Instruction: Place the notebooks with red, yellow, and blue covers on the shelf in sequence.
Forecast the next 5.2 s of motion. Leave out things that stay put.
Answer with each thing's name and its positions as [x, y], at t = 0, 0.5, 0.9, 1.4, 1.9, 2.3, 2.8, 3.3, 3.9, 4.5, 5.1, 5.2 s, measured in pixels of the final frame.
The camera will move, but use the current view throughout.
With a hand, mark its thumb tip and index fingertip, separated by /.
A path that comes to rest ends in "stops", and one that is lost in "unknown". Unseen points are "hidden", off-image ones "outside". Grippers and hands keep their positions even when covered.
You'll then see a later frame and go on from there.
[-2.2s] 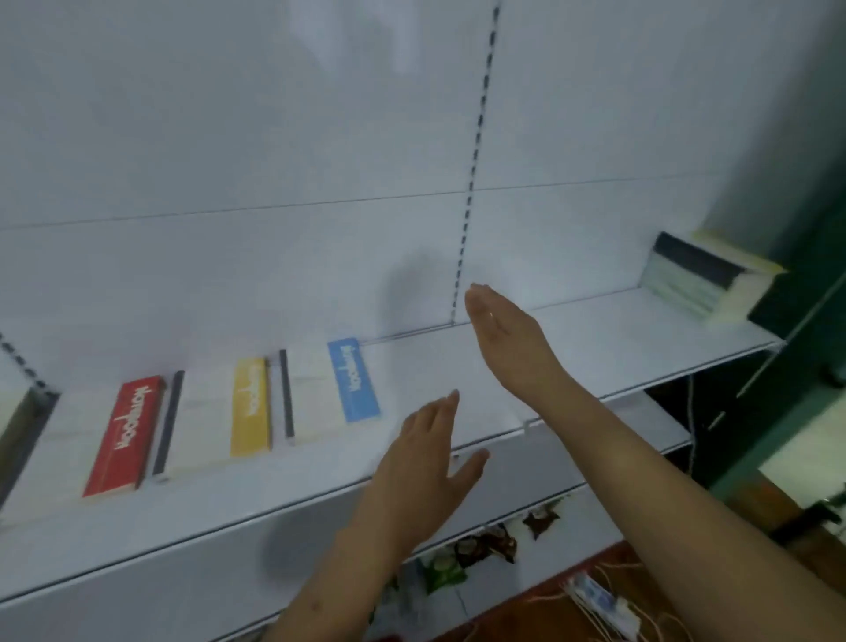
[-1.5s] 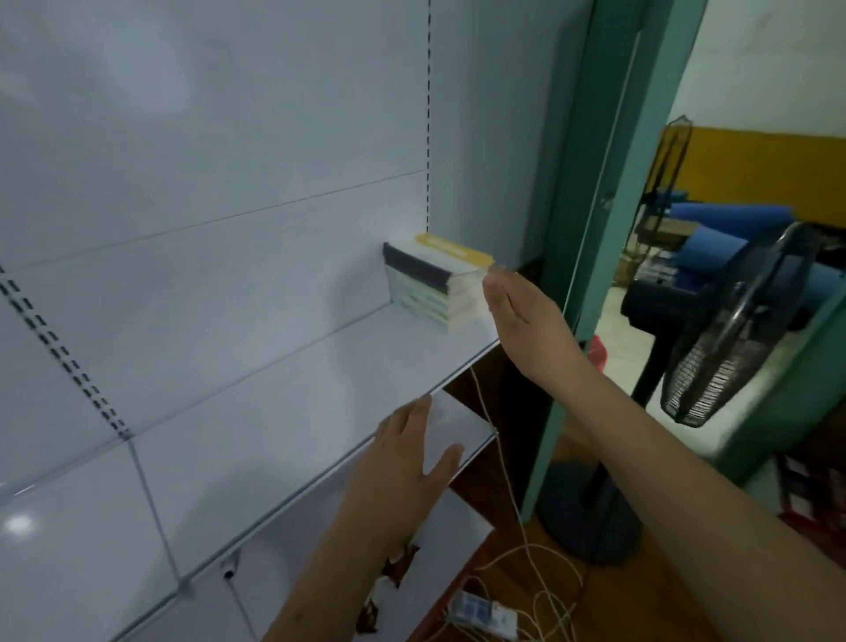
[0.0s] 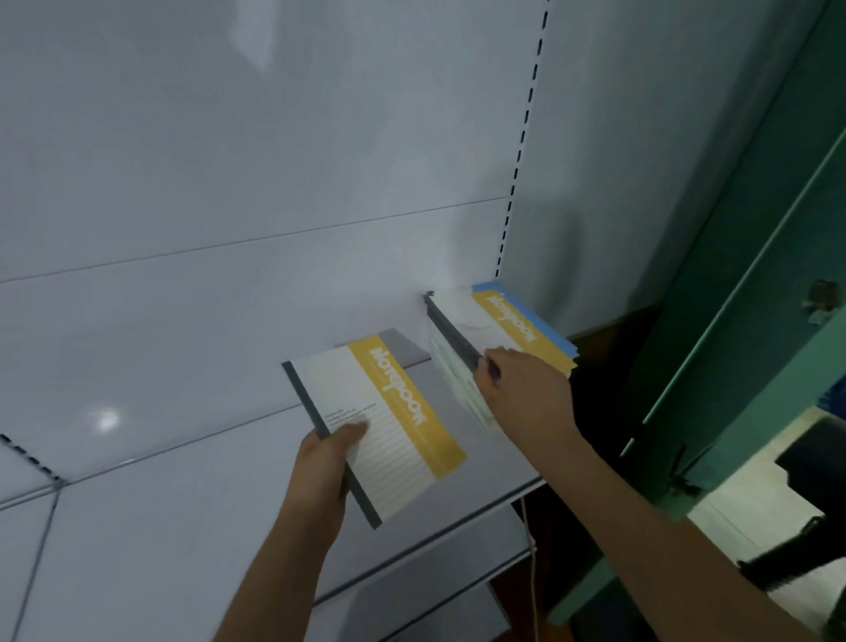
yellow-striped notebooks: [375, 424] [387, 395] [338, 495] outside outside outside outside outside stops
blue-striped notebooks: [529, 315] [529, 315] [529, 315] [529, 315] [529, 315] [529, 315] [529, 315] [529, 315] [529, 315] [529, 315] [494, 332] [485, 345]
left hand: [366, 425]/[370, 412] [381, 400]/[388, 390] [307, 487]/[321, 487] outside unknown
right hand: [488, 358]/[497, 379] [402, 468]/[398, 438] [354, 414]/[349, 418] outside outside outside outside outside outside [457, 496]/[513, 414] [483, 377]/[492, 347] [483, 387]/[476, 358]

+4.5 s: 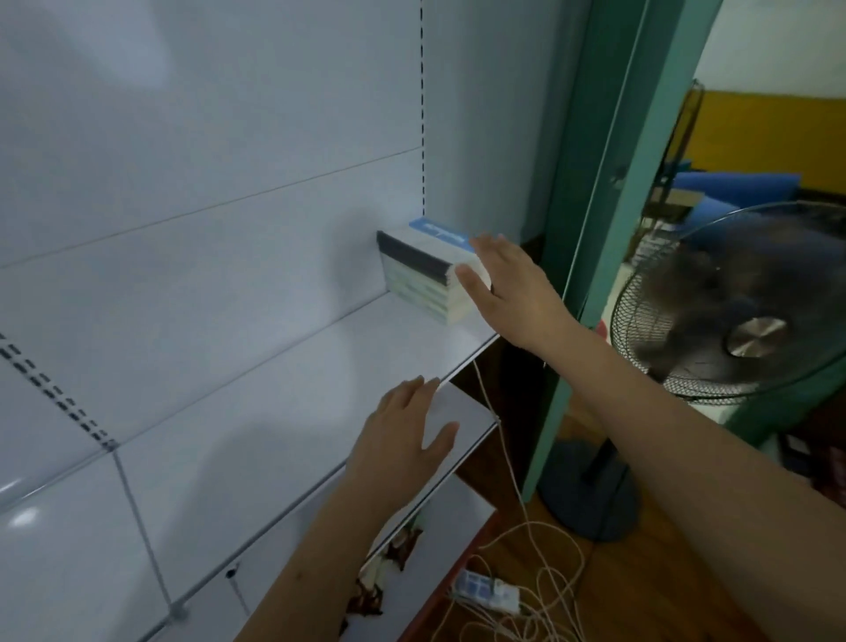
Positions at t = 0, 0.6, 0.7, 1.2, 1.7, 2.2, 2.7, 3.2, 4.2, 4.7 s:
blue-striped notebooks: [434, 248] [434, 250] [431, 257] [360, 306] [396, 300] [394, 322] [288, 373] outside outside outside
left hand: [453, 416]/[434, 371] [426, 312]/[414, 291] [419, 285]/[415, 278] [359, 280]/[360, 276] [379, 262]/[393, 268] [396, 300]/[393, 298] [265, 420]/[281, 425] outside outside outside
right hand: [460, 267]/[473, 239] [441, 268]/[440, 251] [443, 270]/[433, 255] [434, 267]/[446, 245] [453, 258]/[444, 242] [415, 260]/[409, 249] [310, 308]/[305, 314] outside outside outside

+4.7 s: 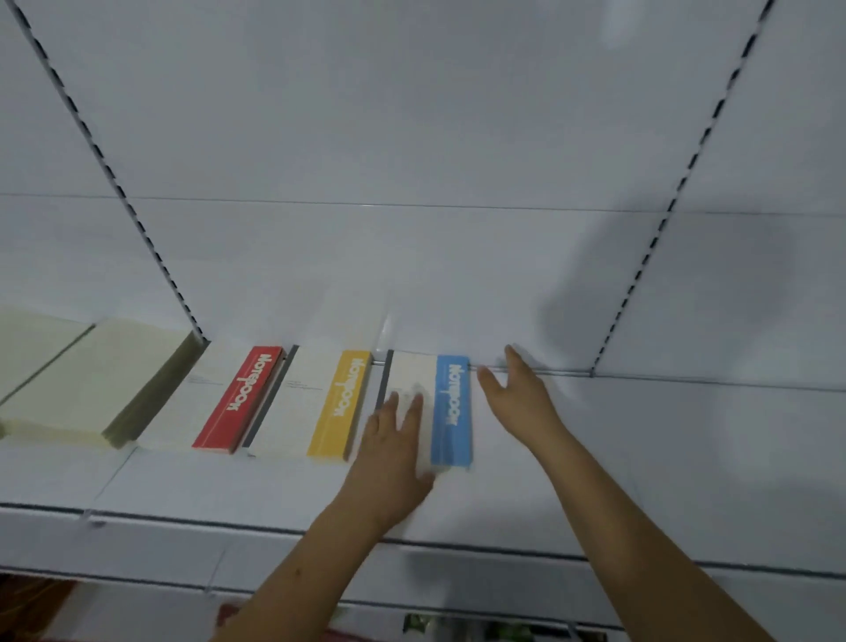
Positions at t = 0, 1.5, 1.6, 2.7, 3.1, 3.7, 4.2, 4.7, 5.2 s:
red-striped notebooks: outside outside outside outside outside outside [788, 504] [457, 569] [228, 504]
left hand: [438, 464]/[415, 384] outside outside outside outside outside [801, 604]/[813, 595] outside/[389, 635] [188, 593]/[158, 528]
right hand: [479, 366]/[509, 347] outside outside outside outside outside outside [498, 491]/[480, 481] [271, 447]/[266, 448]

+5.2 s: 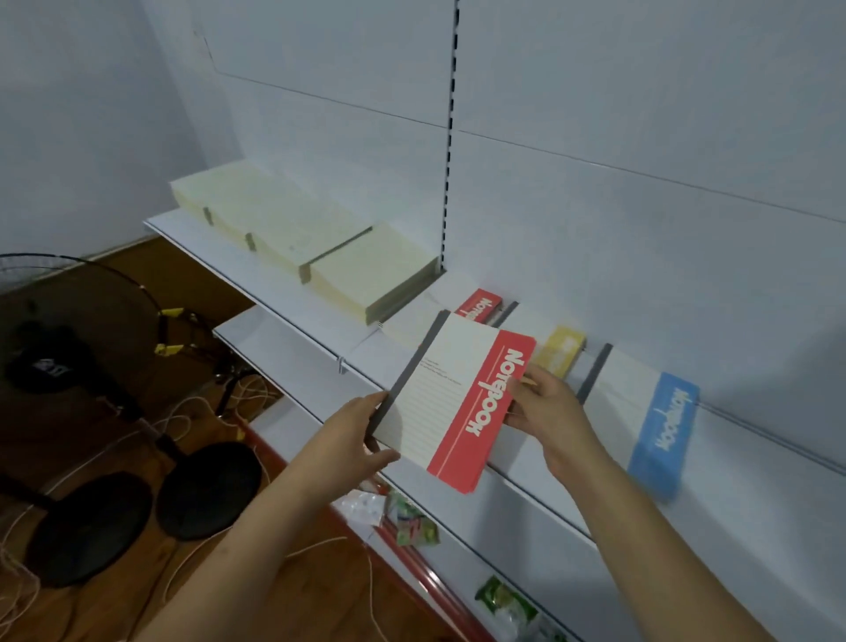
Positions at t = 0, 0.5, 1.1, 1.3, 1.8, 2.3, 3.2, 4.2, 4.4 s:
red-striped notebooks: [452, 400] [446, 323] [443, 322] [442, 322] [440, 315] stops
left hand: [406, 448]/[399, 391] [410, 343]/[407, 294] [409, 341]/[422, 297] [408, 337]/[425, 283] [554, 450]/[582, 389] unknown
right hand: [501, 373]/[493, 373] [475, 312]/[468, 309] [445, 283]/[452, 293] [447, 268]/[462, 277] [670, 331]/[718, 331] unknown

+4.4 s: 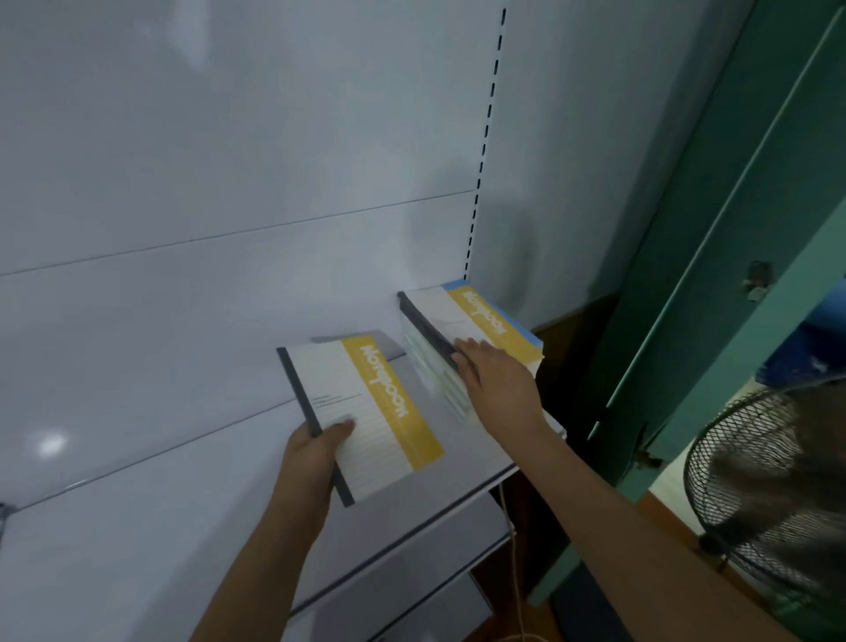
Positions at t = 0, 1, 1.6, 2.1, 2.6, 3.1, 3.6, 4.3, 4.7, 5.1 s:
yellow-striped notebooks: [360, 416] [267, 524] outside outside outside outside stops
blue-striped notebooks: [509, 318] [509, 318] [509, 318] [509, 318] [509, 318] [509, 318] [509, 318] [509, 318] [509, 318] [401, 350]
left hand: [350, 422]/[354, 411] outside/[212, 611] unknown
right hand: [460, 353]/[460, 343] [286, 459]/[279, 462] outside outside outside outside outside [411, 457]/[452, 407] [445, 344]/[475, 327] [413, 401]/[412, 390]

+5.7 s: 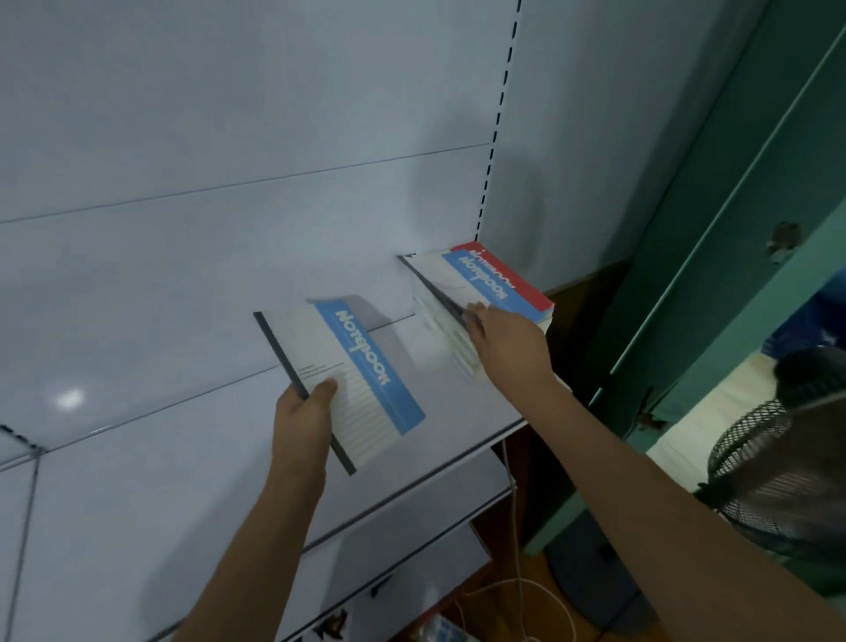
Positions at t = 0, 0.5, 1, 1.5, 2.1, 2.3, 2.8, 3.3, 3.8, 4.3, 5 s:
blue-striped notebooks: [341, 381] [361, 388] [274, 526] outside outside outside outside outside outside hidden hidden
red-striped notebook: [513, 275] [513, 275] [513, 275] [513, 275] [513, 275] [513, 275] [513, 275] [513, 275] [513, 275] [513, 275] [391, 350]
left hand: [330, 379]/[336, 373] [360, 398]/[364, 383] [232, 554]/[242, 538] outside outside outside outside outside outside/[243, 636] [470, 503]/[447, 432] [339, 363]/[368, 358]
right hand: [469, 314]/[475, 317] [376, 485]/[389, 436] [302, 463]/[290, 459] outside outside outside outside outside [312, 460]/[381, 402] [469, 334]/[493, 295] [394, 433]/[383, 400]

